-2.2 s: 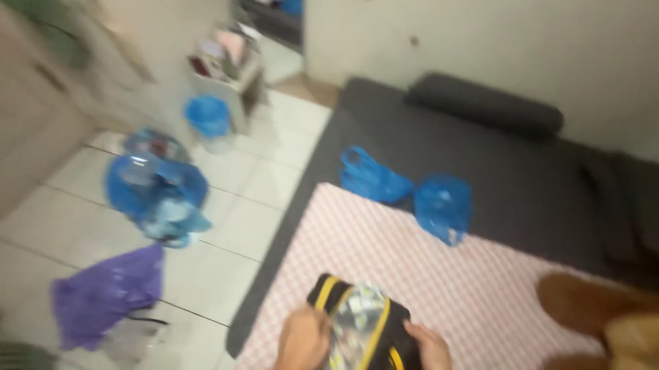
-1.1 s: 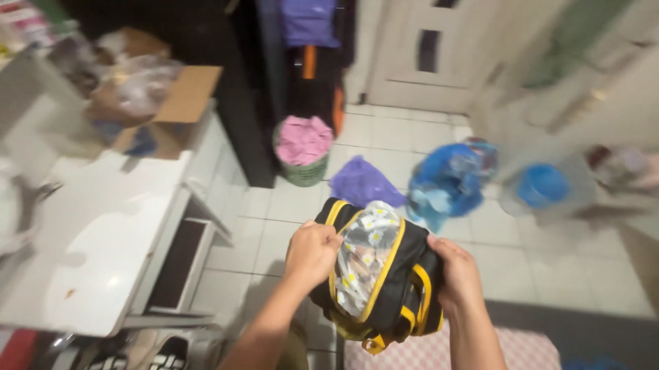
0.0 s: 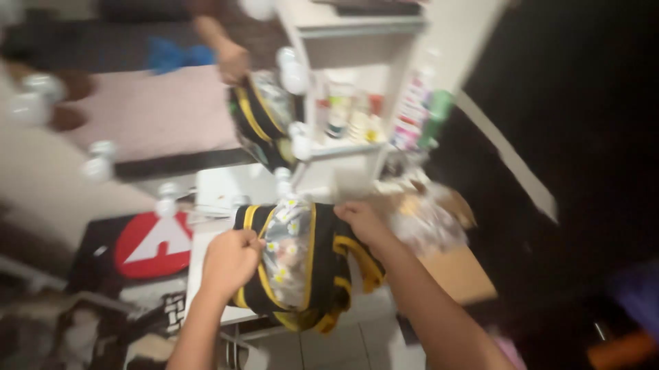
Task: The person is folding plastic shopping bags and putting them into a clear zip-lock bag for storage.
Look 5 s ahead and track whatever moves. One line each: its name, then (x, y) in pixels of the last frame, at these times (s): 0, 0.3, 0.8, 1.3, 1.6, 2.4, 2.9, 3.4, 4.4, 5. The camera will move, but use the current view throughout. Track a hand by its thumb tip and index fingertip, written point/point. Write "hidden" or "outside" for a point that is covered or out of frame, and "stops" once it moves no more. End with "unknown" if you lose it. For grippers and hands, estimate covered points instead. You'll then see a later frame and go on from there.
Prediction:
black and yellow backpack: (304, 262) (287, 248) (277, 254) (288, 244) (287, 241) (286, 252) (320, 284) (330, 233) (380, 233) (380, 233)
left hand: (261, 242)/(255, 249) (268, 237)/(267, 243) (260, 268)/(256, 290) (287, 271)/(293, 285) (286, 276)/(293, 284) (281, 304)/(290, 305) (263, 311)/(255, 311) (286, 213)/(280, 211) (446, 246)/(445, 231) (516, 359)/(523, 360)
right hand: (338, 210)/(332, 216) (299, 203)/(310, 186) (292, 225)/(283, 192) (294, 209)/(280, 191) (341, 215)/(327, 196) (403, 217)/(393, 210) (328, 260)/(321, 217) (348, 203)/(350, 189) (628, 307)/(602, 288) outside

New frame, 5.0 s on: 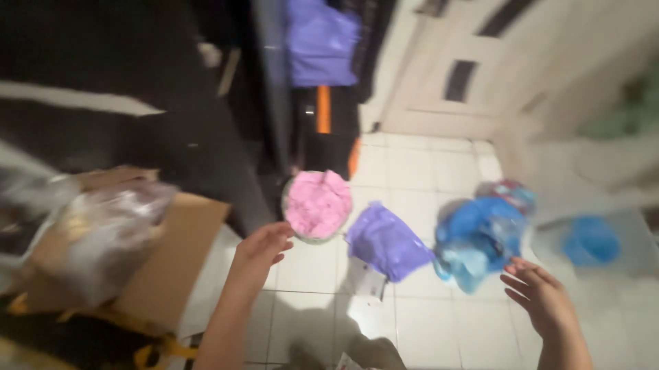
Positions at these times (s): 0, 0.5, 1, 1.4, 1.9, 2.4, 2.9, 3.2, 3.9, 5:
purple plastic bag: (387, 242) (387, 242) (387, 242) (387, 242) (387, 242) (387, 242) (387, 242) (387, 242) (389, 243) outside
clear zip-lock bag: (366, 280) (366, 280) (366, 280) (366, 280) (366, 280) (367, 283) (382, 304) (378, 302) (382, 289) hidden
left hand: (281, 238)/(287, 227) (459, 256)/(461, 247) (450, 264)/(448, 260) (396, 266)/(395, 267) (357, 273)/(357, 274) (365, 283)/(364, 262) (372, 284)/(369, 284) (359, 272)/(360, 272) (333, 279)/(326, 269) outside
right hand: (523, 268)/(513, 261) outside outside (470, 337)/(465, 334) (384, 291)/(395, 295) (375, 290)/(377, 288) (402, 269)/(400, 271) (404, 283)/(405, 282) (404, 282)/(401, 281) unknown

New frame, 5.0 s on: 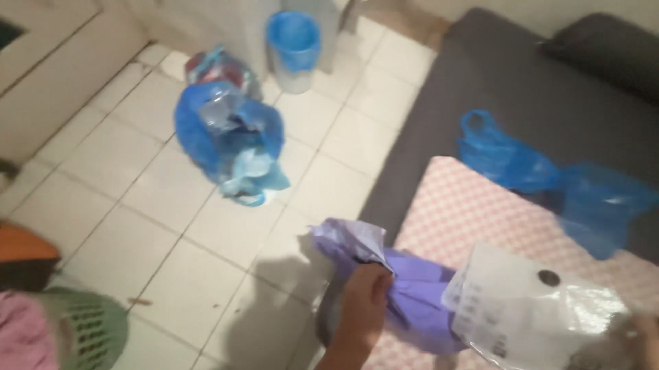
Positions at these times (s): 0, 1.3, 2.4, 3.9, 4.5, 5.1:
purple plastic bag: (402, 288) (406, 310) (431, 328) (426, 309) (391, 289) (423, 305)
black plastic bag: hidden (400, 305) hidden hidden (532, 251) (532, 251)
left hand: (384, 280)/(382, 278) (370, 292)/(365, 293) (438, 352)/(430, 352) (435, 285)/(423, 299) (452, 348)/(442, 338) (496, 288)/(481, 307)

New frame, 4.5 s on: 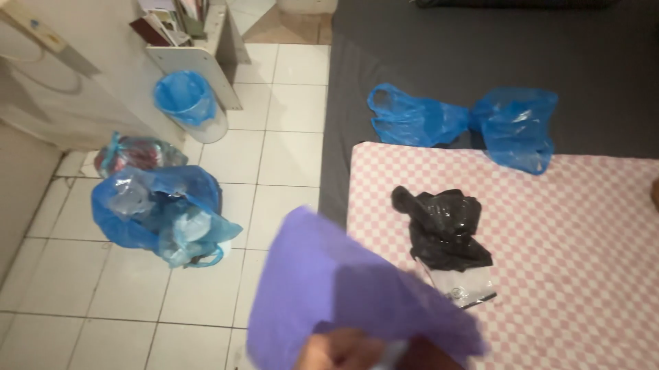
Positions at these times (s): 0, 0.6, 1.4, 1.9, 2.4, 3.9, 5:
purple plastic bag: (345, 298) (383, 300) (406, 238) stops
green face mask: hidden (504, 317) (311, 282) (2, 121) (76, 8) (173, 57) outside
green face mask: hidden hidden hidden (189, 18) (189, 18) outside outside
left hand: (366, 351)/(359, 343) (384, 277)/(383, 298) (216, 265)/(273, 252) outside/(23, 109) outside/(83, 1) (168, 53)/(176, 59) outside
right hand: (361, 316)/(361, 306) (529, 332)/(522, 332) (354, 257)/(336, 250) (145, 128)/(141, 106) (256, 32)/(253, 32) outside/(208, 0) outside

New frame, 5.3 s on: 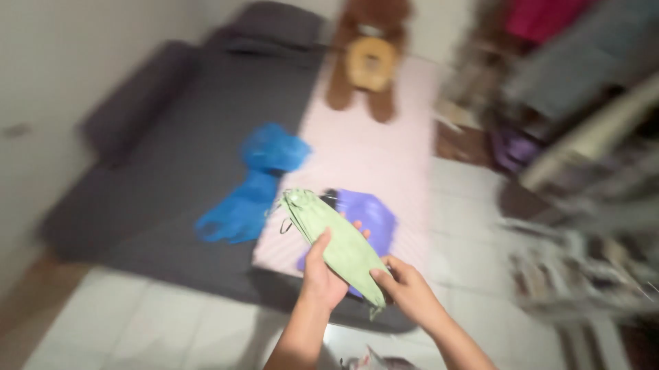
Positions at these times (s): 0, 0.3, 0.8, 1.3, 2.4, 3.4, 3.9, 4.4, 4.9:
green face mask: (336, 245) (448, 270) (535, 353) outside (606, 338) outside outside outside outside
left hand: (323, 231)/(341, 215) (455, 271)/(465, 267) (569, 340)/(574, 349) outside (604, 335)/(587, 330) outside outside outside outside
right hand: (372, 273)/(371, 277) (491, 269)/(509, 227) (572, 337)/(562, 318) outside outside outside outside outside outside

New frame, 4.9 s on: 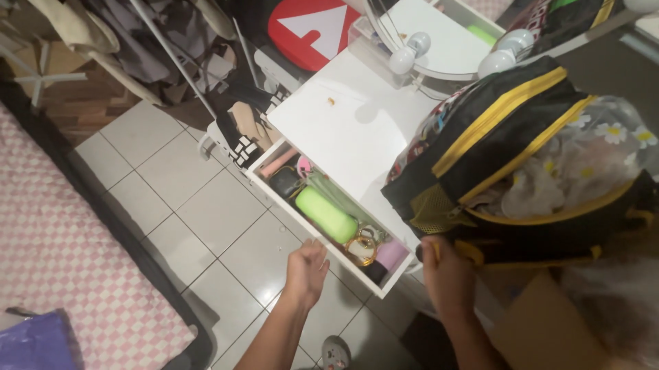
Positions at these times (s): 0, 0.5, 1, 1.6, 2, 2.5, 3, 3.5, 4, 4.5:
white vanity drawer: (329, 218) (337, 196) (332, 185) hidden hidden hidden hidden hidden hidden hidden
left hand: (319, 251)/(319, 237) (346, 199)/(359, 190) (219, 355)/(232, 330) outside unknown
right hand: (423, 247)/(425, 244) (425, 249)/(424, 243) (390, 256)/(388, 242) outside outside outside outside outside outside outside

